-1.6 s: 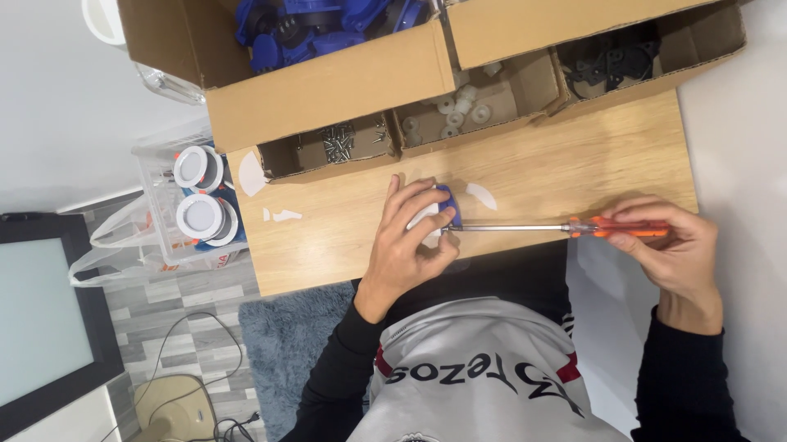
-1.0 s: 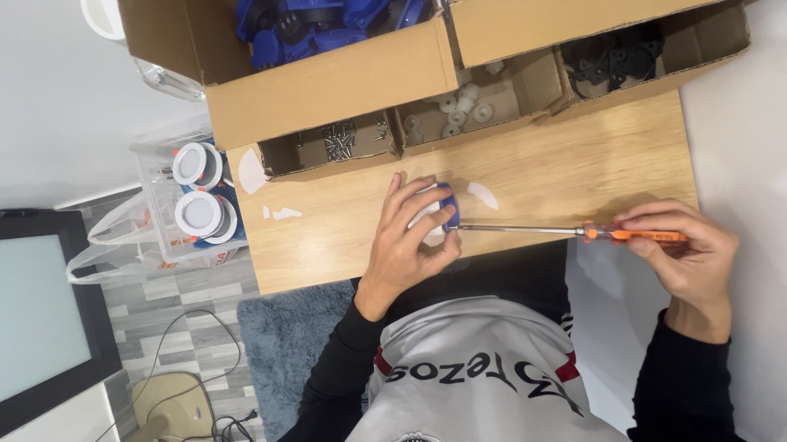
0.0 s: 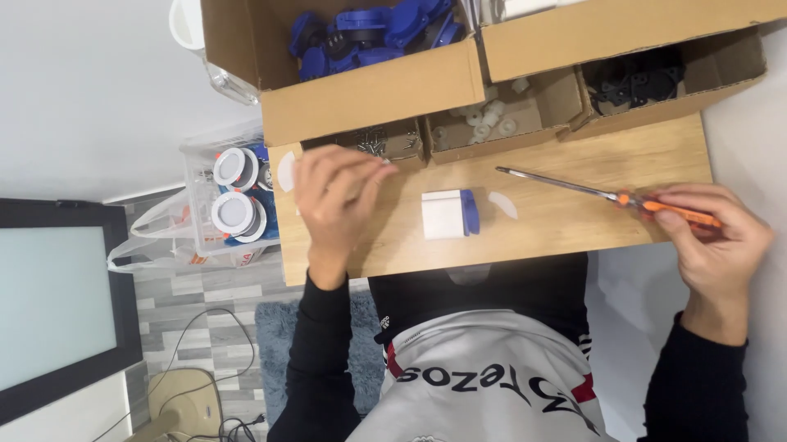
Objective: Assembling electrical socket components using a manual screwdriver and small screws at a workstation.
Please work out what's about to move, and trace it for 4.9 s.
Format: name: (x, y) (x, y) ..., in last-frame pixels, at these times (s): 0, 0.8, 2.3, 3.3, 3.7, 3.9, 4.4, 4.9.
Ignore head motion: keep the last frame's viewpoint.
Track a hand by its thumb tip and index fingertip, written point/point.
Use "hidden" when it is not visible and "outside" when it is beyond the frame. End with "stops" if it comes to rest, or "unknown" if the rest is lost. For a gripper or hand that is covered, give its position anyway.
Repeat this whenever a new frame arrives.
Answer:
orange-handled screwdriver: (611, 196) (584, 180) (586, 179) (586, 179) (561, 177) (565, 180) (552, 49) (521, 21)
blue and black socket insert: (470, 212) (475, 216) (494, 251) (317, 302) (29, 384) (19, 243) (195, 59) (266, 27)
white socket housing: (443, 214) (456, 222) (461, 212) stops
left hand: (395, 167)/(377, 166) (490, 233)/(478, 186) (508, 285)/(490, 246) (60, 305)/(161, 283) (29, 373)/(98, 348) (176, 182)/outside (83, 11)/(199, 26) outside/(288, 1)
right hand: (657, 204)/(664, 198) (611, 195)/(625, 186) (508, 227)/(496, 223) (627, 149)/(622, 145) (565, 181)/(545, 166) (586, 187)/(555, 176) (592, 16)/(562, 25) (494, 3)/(458, 25)

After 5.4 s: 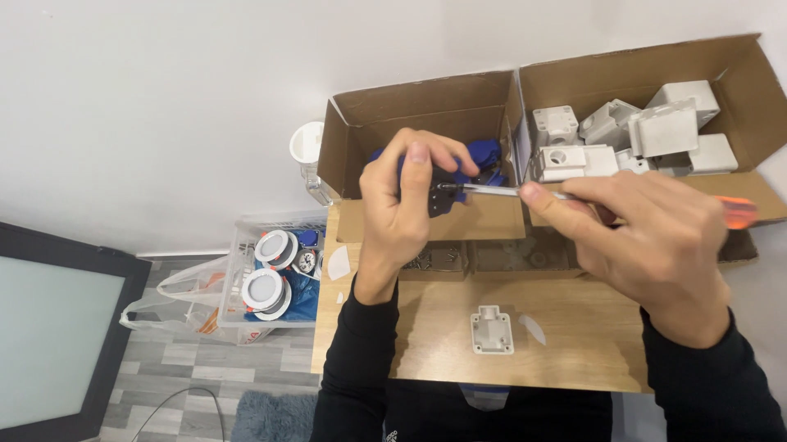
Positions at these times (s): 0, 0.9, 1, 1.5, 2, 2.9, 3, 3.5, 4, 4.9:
orange-handled screwdriver: (578, 198) (567, 220) (564, 221) (573, 217) (565, 198) (568, 222) (567, 222) (546, 216) (631, 167) (583, 226)
blue and black socket insert: (440, 187) (414, 206) (417, 207) (431, 203) (436, 175) (422, 193) (428, 193) (434, 184) (405, 144) (521, 176)
left hand: (421, 146)/(451, 169) (381, 177)/(421, 188) (389, 177)/(427, 187) (415, 156)/(446, 183) (416, 133)/(446, 155) (403, 158)/(432, 172) (408, 156)/(436, 170) (413, 150)/(445, 163) (431, 167)/(409, 113) (501, 168)/(537, 134)
right hand: (603, 175)/(523, 192) (562, 204)/(534, 216) (553, 206)/(527, 217) (545, 212)/(518, 209) (576, 181)/(510, 186) (562, 195)/(517, 211) (557, 195)/(516, 211) (529, 215)/(507, 205) (611, 150)/(614, 143) (509, 201)/(545, 154)

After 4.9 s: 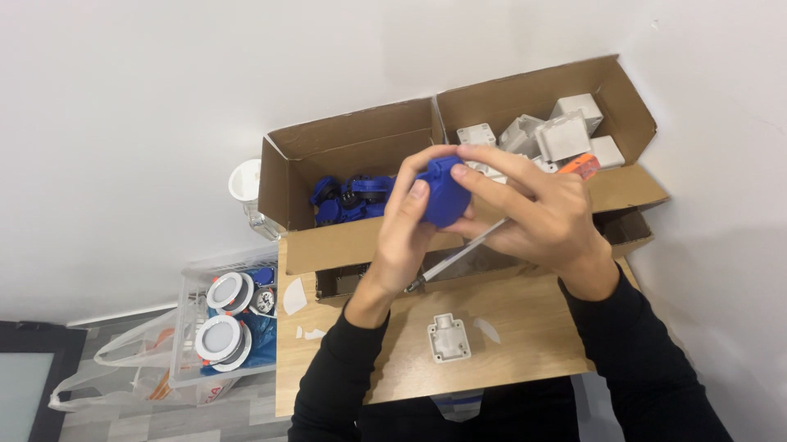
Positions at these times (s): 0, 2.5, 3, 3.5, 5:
orange-handled screwdriver: (498, 227) hidden hidden (670, 258) (556, 251)
blue and black socket insert: (443, 190) (333, 164) (341, 167) (379, 178) (458, 215)
left hand: (423, 185)/(452, 152) (290, 163)/(353, 130) (298, 165)/(358, 130) (360, 198)/(383, 131) (474, 249)/(451, 180)

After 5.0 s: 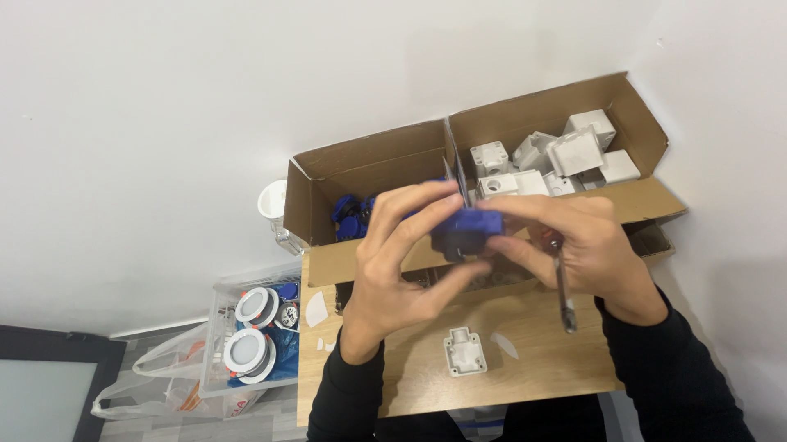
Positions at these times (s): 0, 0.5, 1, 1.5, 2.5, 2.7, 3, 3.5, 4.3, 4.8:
orange-handled screwdriver: (559, 264) (563, 253) (548, 254) (537, 261) (537, 265) (540, 260) (523, 264) (469, 353) (489, 323) (523, 292)
blue and black socket insert: (465, 231) (441, 224) (302, 203) (305, 195) (313, 184) (302, 194) (319, 178) (323, 180) (358, 210) (355, 225)
white socket housing: (465, 352) (465, 352) (465, 352) (465, 352) (465, 352) (465, 352) (465, 352) (460, 354) (462, 326) (474, 255)
left hand: (481, 263)/(456, 199) (463, 251)/(434, 185) (247, 185)/(303, 168) (259, 189)/(302, 174) (274, 174)/(306, 168) (265, 168)/(309, 159) (300, 180)/(300, 159) (317, 173)/(323, 153) (364, 224)/(364, 193) (474, 274)/(480, 190)
right hand: (491, 247)/(483, 208) (488, 245)/(489, 199) (487, 230)/(489, 204) (485, 227)/(485, 208) (489, 239)/(494, 219) (489, 240)/(493, 218) (478, 249)/(488, 234) (449, 369)/(451, 343) (477, 355)/(444, 305) (486, 279)/(474, 220)

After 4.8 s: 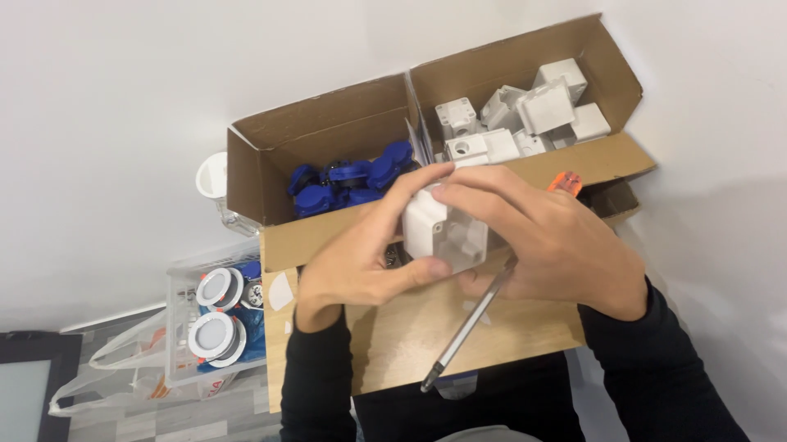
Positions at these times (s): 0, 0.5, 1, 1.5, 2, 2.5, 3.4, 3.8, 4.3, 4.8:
orange-handled screwdriver: (500, 277) (526, 275) (533, 267) (535, 312) (532, 287) stops
white socket housing: (444, 231) (445, 238) (411, 224) (386, 330) (425, 340) (433, 339) (462, 342) (456, 343) (455, 343) (457, 336)
left hand: (445, 261)/(448, 161) (424, 263)/(451, 165) (416, 268)/(409, 162) (418, 366)/(394, 299) (451, 352)/(422, 312) (464, 352)/(427, 310) (486, 367)/(442, 322) (478, 351)/(440, 326) (482, 354)/(444, 321) (479, 350)/(445, 319)
right hand: (458, 259)/(443, 196) (452, 281)/(453, 197) (464, 311)/(459, 205) (516, 325)/(497, 306) (512, 285)/(496, 271) (469, 363)/(473, 321) (470, 329)/(461, 322) (455, 330)/(444, 322) (452, 330)/(440, 331) (455, 334)/(442, 331)

